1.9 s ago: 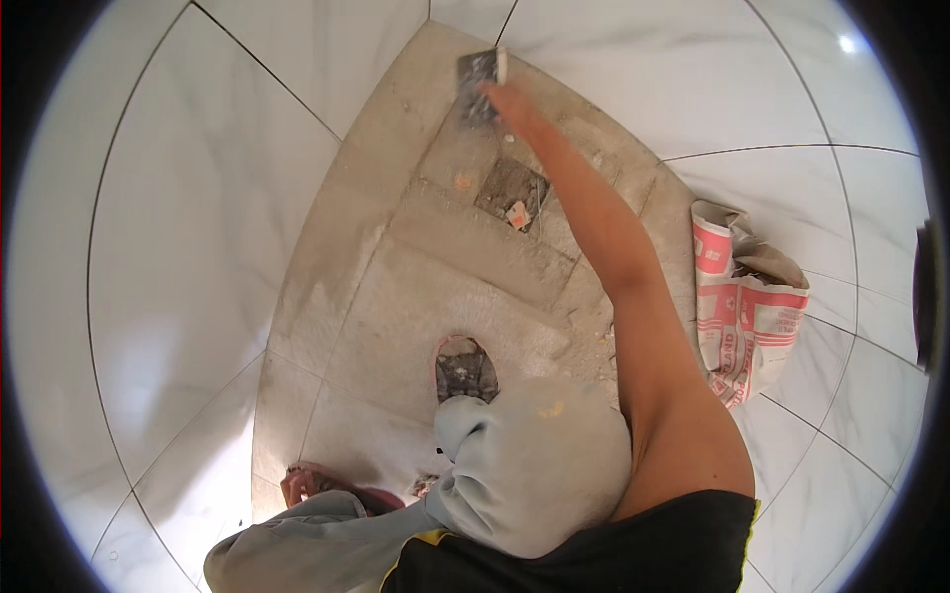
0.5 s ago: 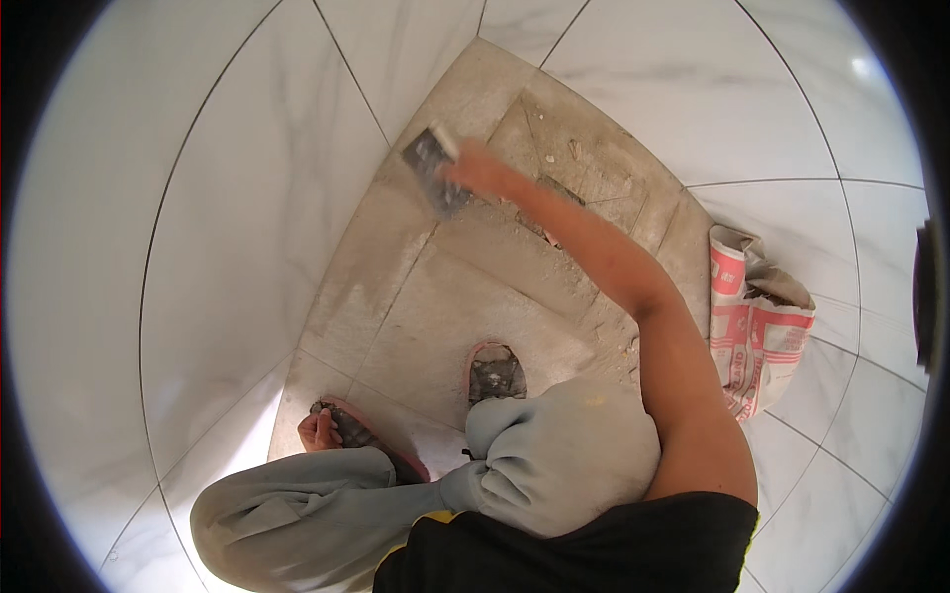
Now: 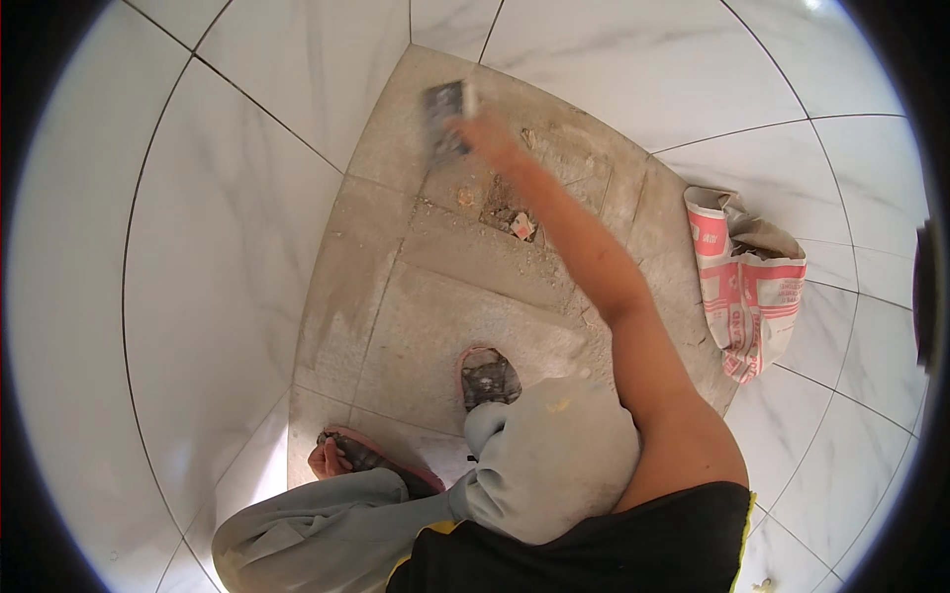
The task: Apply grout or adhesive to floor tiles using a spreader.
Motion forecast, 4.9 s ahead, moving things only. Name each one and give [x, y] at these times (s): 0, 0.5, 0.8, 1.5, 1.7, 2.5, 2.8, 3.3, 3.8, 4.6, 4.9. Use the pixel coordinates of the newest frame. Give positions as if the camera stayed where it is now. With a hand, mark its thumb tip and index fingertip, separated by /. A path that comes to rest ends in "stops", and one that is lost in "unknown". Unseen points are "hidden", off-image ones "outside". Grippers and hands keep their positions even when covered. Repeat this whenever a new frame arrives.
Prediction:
dark rectangular grout spreader: [447, 119] [421, 100] [459, 79] [435, 73] [413, 88] [451, 65] [418, 51] [387, 114] [378, 160] [420, 105] [424, 114]
right hand: [448, 123]/[458, 136] [452, 96]/[458, 102] [442, 91]/[448, 91] [431, 80]/[441, 84] [423, 77]/[430, 87] [465, 65]/[468, 66] [436, 57]/[440, 60] [410, 106]/[415, 108] [398, 141]/[406, 140] [419, 94]/[434, 110] [420, 102]/[433, 110]

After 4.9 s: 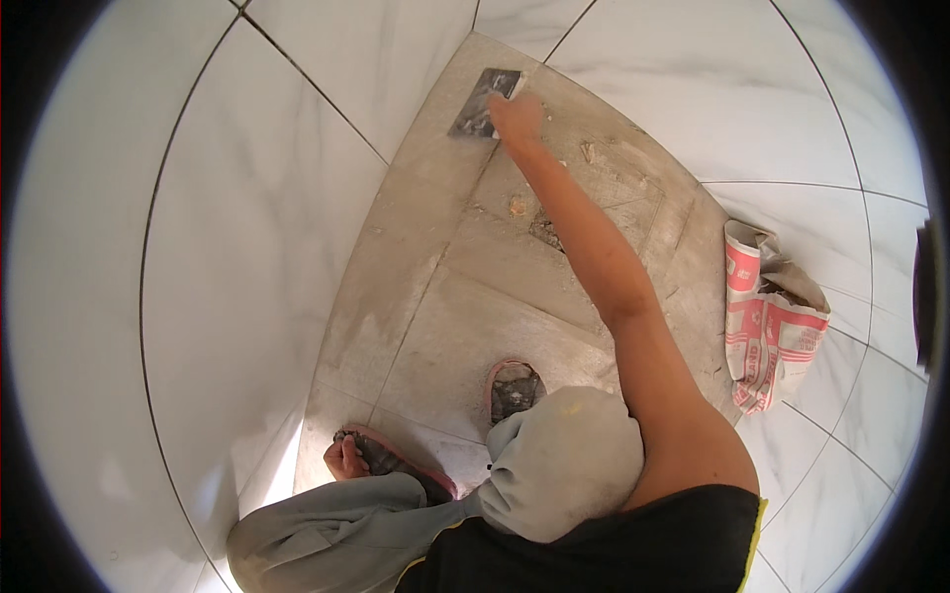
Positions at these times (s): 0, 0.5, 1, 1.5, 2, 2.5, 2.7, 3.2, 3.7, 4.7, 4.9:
dark rectangular grout spreader: [485, 104] [470, 66] [494, 69] [432, 165] [454, 172] [522, 101] [464, 159] [489, 107] [469, 145] [449, 155] [467, 130]
right hand: [482, 90]/[494, 101] [481, 60]/[489, 75] [475, 64]/[486, 69] [433, 155]/[461, 155] [454, 156]/[476, 158] [506, 109]/[526, 117] [460, 147]/[484, 142] [479, 118]/[503, 104] [463, 140]/[482, 106] [441, 146]/[464, 119] [451, 147]/[472, 116]

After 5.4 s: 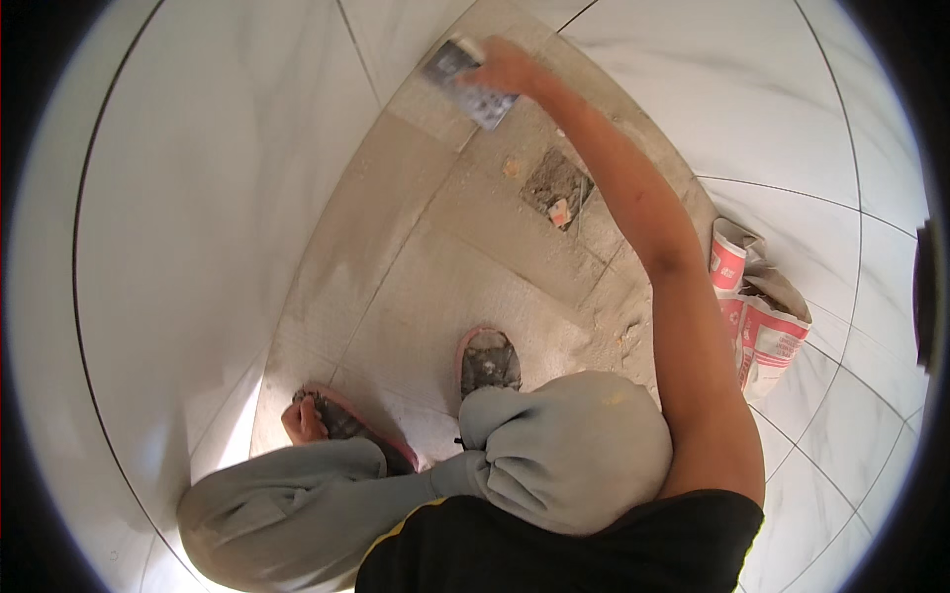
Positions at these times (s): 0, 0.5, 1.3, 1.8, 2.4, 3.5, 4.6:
dark rectangular grout spreader: [469, 83] [490, 30] [393, 126] [383, 177] [472, 131] [442, 145] [408, 168]
right hand: [465, 75]/[494, 58] [512, 27]/[514, 19] [417, 139]/[422, 131] [413, 184]/[420, 179] [461, 138]/[485, 130] [436, 172]/[444, 147] [410, 180]/[411, 163]

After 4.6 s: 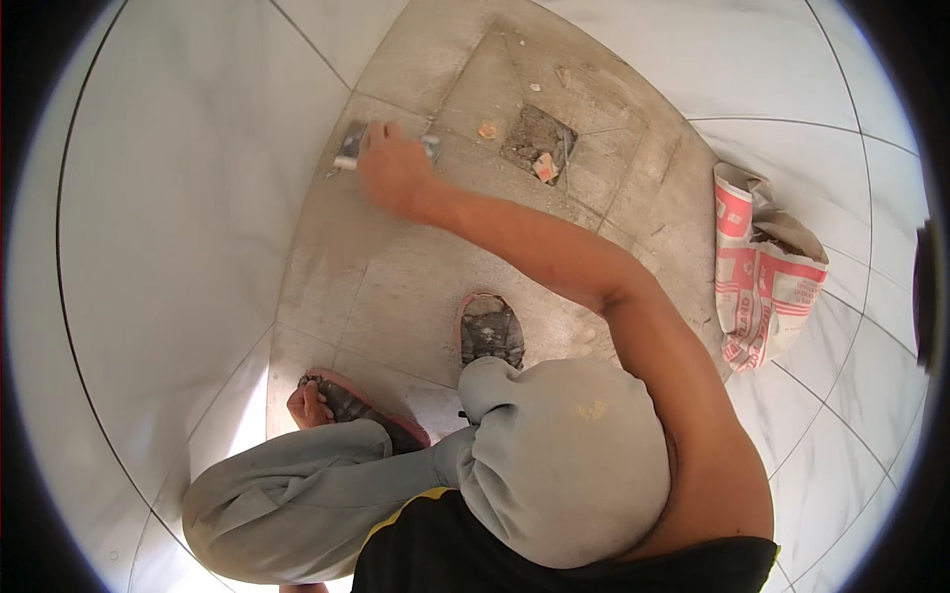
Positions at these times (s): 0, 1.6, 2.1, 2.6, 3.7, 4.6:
dark rectangular grout spreader: [378, 145] [426, 87] [429, 60] [442, 46] [466, 19] [384, 92]
right hand: [382, 157]/[382, 141] [429, 66]/[448, 53] [422, 59]/[445, 44] [435, 50]/[451, 43] [446, 37]/[464, 21] [399, 114]/[409, 112]

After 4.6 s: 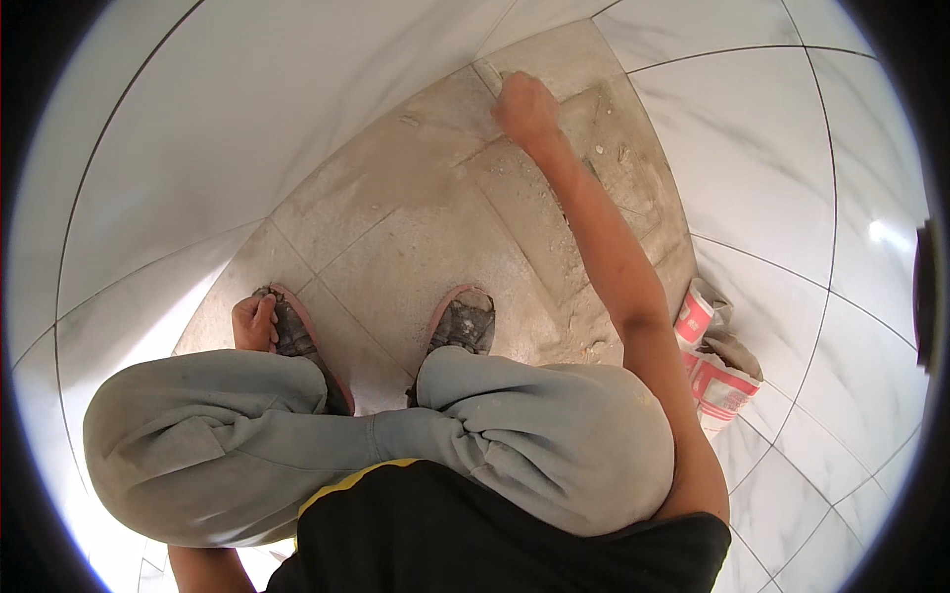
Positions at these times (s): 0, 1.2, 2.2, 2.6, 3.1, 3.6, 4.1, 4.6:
dark rectangular grout spreader: [493, 82] [509, 146] [471, 137] [452, 167] [445, 114] [489, 159] [469, 111] [454, 177]
right hand: [492, 106]/[500, 110] [501, 136]/[510, 149] [471, 145]/[483, 162] [464, 146]/[471, 160] [447, 124]/[458, 137] [484, 151]/[486, 167] [471, 114]/[475, 131] [454, 155]/[459, 181]

